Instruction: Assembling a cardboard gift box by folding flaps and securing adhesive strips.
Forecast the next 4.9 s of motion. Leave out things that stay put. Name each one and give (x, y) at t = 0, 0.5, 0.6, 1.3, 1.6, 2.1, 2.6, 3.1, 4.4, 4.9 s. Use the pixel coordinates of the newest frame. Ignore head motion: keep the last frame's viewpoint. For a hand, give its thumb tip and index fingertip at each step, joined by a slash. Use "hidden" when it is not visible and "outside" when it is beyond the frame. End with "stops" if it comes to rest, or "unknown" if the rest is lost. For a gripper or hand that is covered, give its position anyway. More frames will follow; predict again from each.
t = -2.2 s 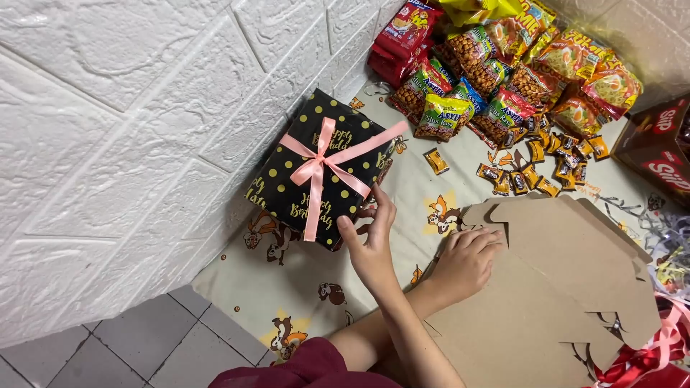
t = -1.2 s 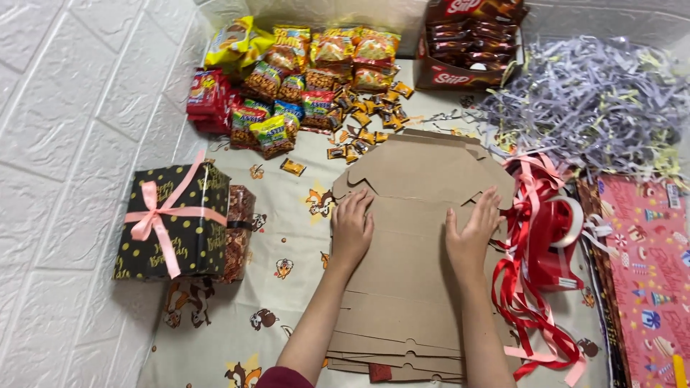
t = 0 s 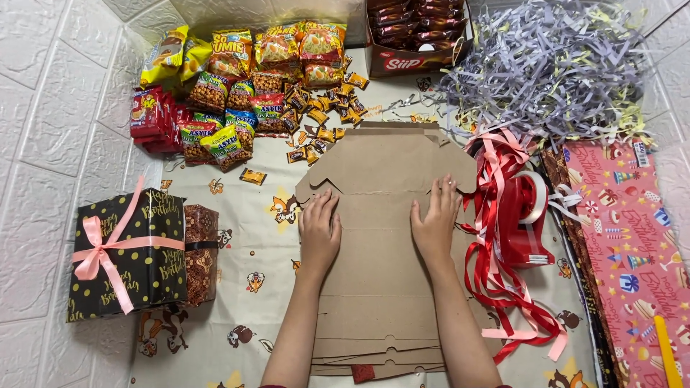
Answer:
brown cardboard box blank with red patterned flaps: (382, 235) (382, 235) (385, 235) (387, 225) (393, 222) (403, 217) (455, 240) (383, 204) (385, 209) (383, 197)
left hand: (336, 215)/(338, 197) (336, 217)/(338, 198) (336, 217)/(338, 198) (311, 235)/(332, 221) (301, 218)/(303, 203) (320, 224)/(333, 227) (326, 239)/(330, 225) (303, 224)/(316, 215) (377, 257)/(364, 225) (384, 248)/(367, 216)
right hand: (415, 203)/(436, 180) (434, 205)/(436, 192) (431, 207)/(434, 196) (437, 190)/(442, 190) (458, 200)/(461, 196) (492, 190)/(492, 186) (569, 238)/(577, 235) (450, 153)/(460, 137) (444, 246)/(455, 221) (394, 255)/(413, 218)

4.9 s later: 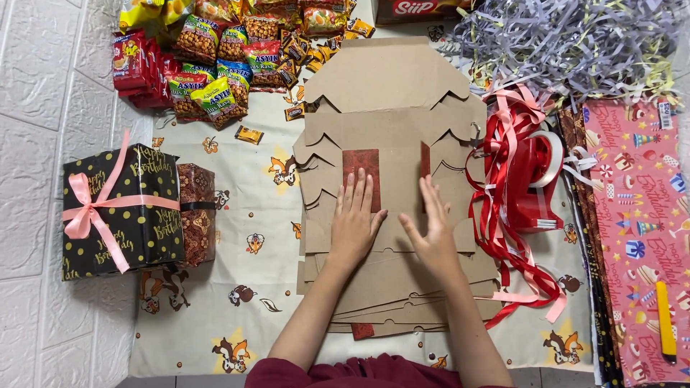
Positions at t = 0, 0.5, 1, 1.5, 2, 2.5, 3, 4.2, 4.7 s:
left hand: (388, 210)/(370, 177) (382, 206)/(385, 180) (381, 206)/(386, 180) (381, 205)/(385, 180) (381, 205)/(386, 179) (379, 211)/(390, 185) (378, 211)/(388, 185) (378, 206)/(377, 175) (378, 209)/(389, 179)
right hand: (399, 217)/(420, 179) (380, 217)/(388, 188) unknown

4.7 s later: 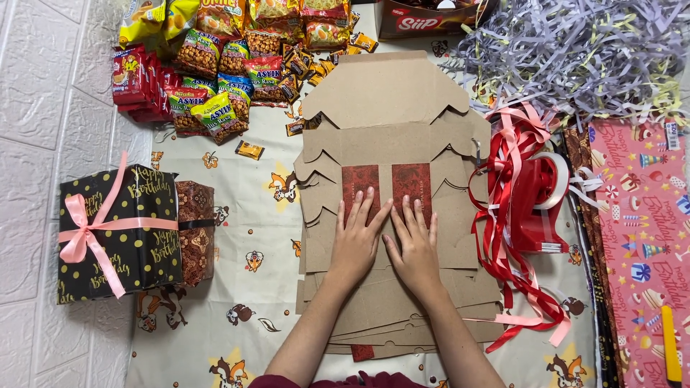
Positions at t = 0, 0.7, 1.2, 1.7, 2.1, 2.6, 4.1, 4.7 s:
left hand: (380, 229)/(390, 200) (379, 229)/(393, 206) (379, 230)/(393, 205) (379, 230)/(393, 205) (378, 230)/(402, 212) (376, 230)/(400, 214) (375, 230)/(399, 214) (375, 228)/(380, 208)
right hand: (383, 238)/(389, 209) (384, 238)/(390, 210) (383, 238)/(389, 210) (383, 238)/(392, 208) (391, 236)/(399, 205) (458, 240)/(460, 225) (416, 230)/(413, 215) (378, 217)/(382, 188)

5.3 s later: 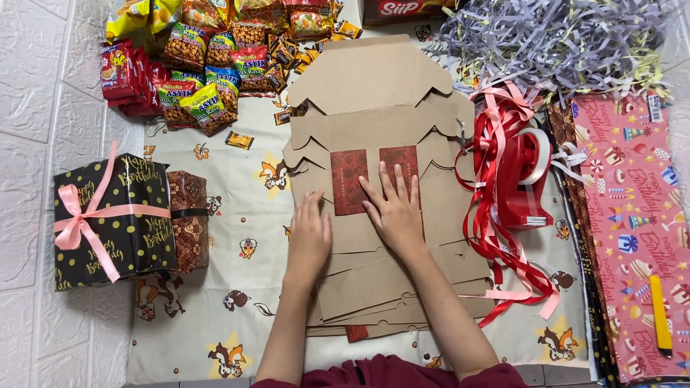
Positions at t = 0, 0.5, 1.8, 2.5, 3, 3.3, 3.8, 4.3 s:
left hand: (327, 216)/(323, 192) (319, 236)/(320, 219) (352, 194)/(348, 178) (370, 180)/(350, 156) (370, 181)/(353, 154) (372, 180)/(356, 153) (367, 177)/(354, 149) (366, 173)/(355, 145)
right hand: (363, 202)/(359, 179) (365, 202)/(360, 179) (370, 198)/(361, 176) (375, 197)/(372, 172) stops

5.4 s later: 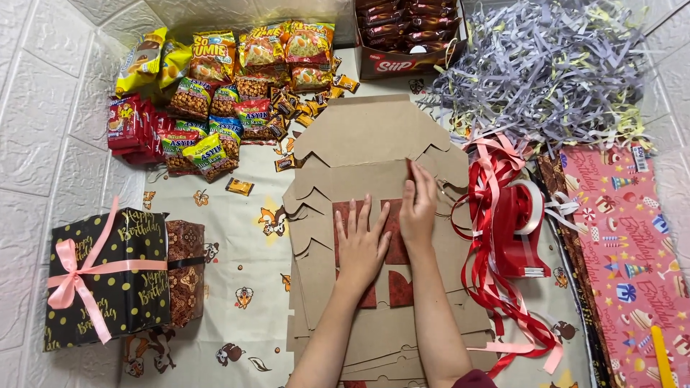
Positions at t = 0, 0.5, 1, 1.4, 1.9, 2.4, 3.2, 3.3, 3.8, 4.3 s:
left hand: (389, 233)/(389, 205) (387, 234)/(386, 212) (388, 234)/(385, 212) (389, 234)/(386, 211) (388, 234)/(386, 211) (389, 234)/(386, 211) (388, 234)/(386, 211) (388, 234)/(386, 211) (388, 234)/(386, 210) (386, 232)/(373, 207)
right hand: (408, 183)/(411, 163) (378, 193)/(394, 166) (377, 195)/(393, 165) (377, 194)/(394, 164) (378, 194)/(394, 165) (377, 194)/(394, 165) (377, 194)/(394, 165) (377, 194)/(394, 165) (377, 194)/(393, 166) (382, 189)/(394, 165)

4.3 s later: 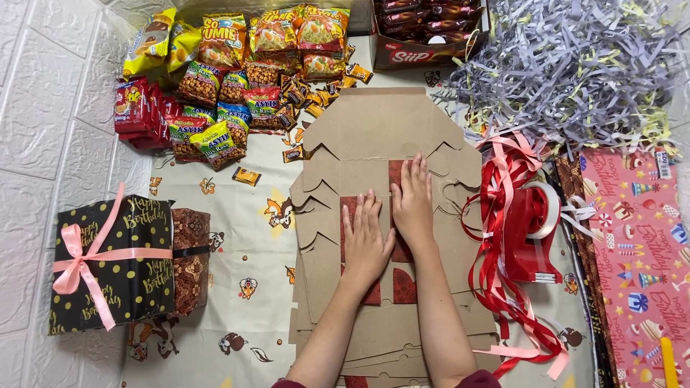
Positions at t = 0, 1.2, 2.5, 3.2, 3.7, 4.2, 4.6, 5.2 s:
brown cardboard box blank with red patterned flaps: (383, 197) (383, 199) (384, 198) (395, 224) stops
left hand: (393, 231)/(381, 204) (387, 233)/(380, 201) (384, 181)/(368, 157) (405, 210)/(403, 187) (421, 215)/(402, 187) (413, 219)/(405, 184) (413, 220)/(406, 185) (406, 221)/(400, 186)
right hand: (391, 186)/(405, 161) (385, 187)/(404, 161) (389, 186)/(404, 160) (433, 197)/(414, 181) (411, 180)/(420, 160) (438, 172)/(463, 151) (447, 172)/(474, 151) (393, 181)/(406, 152)

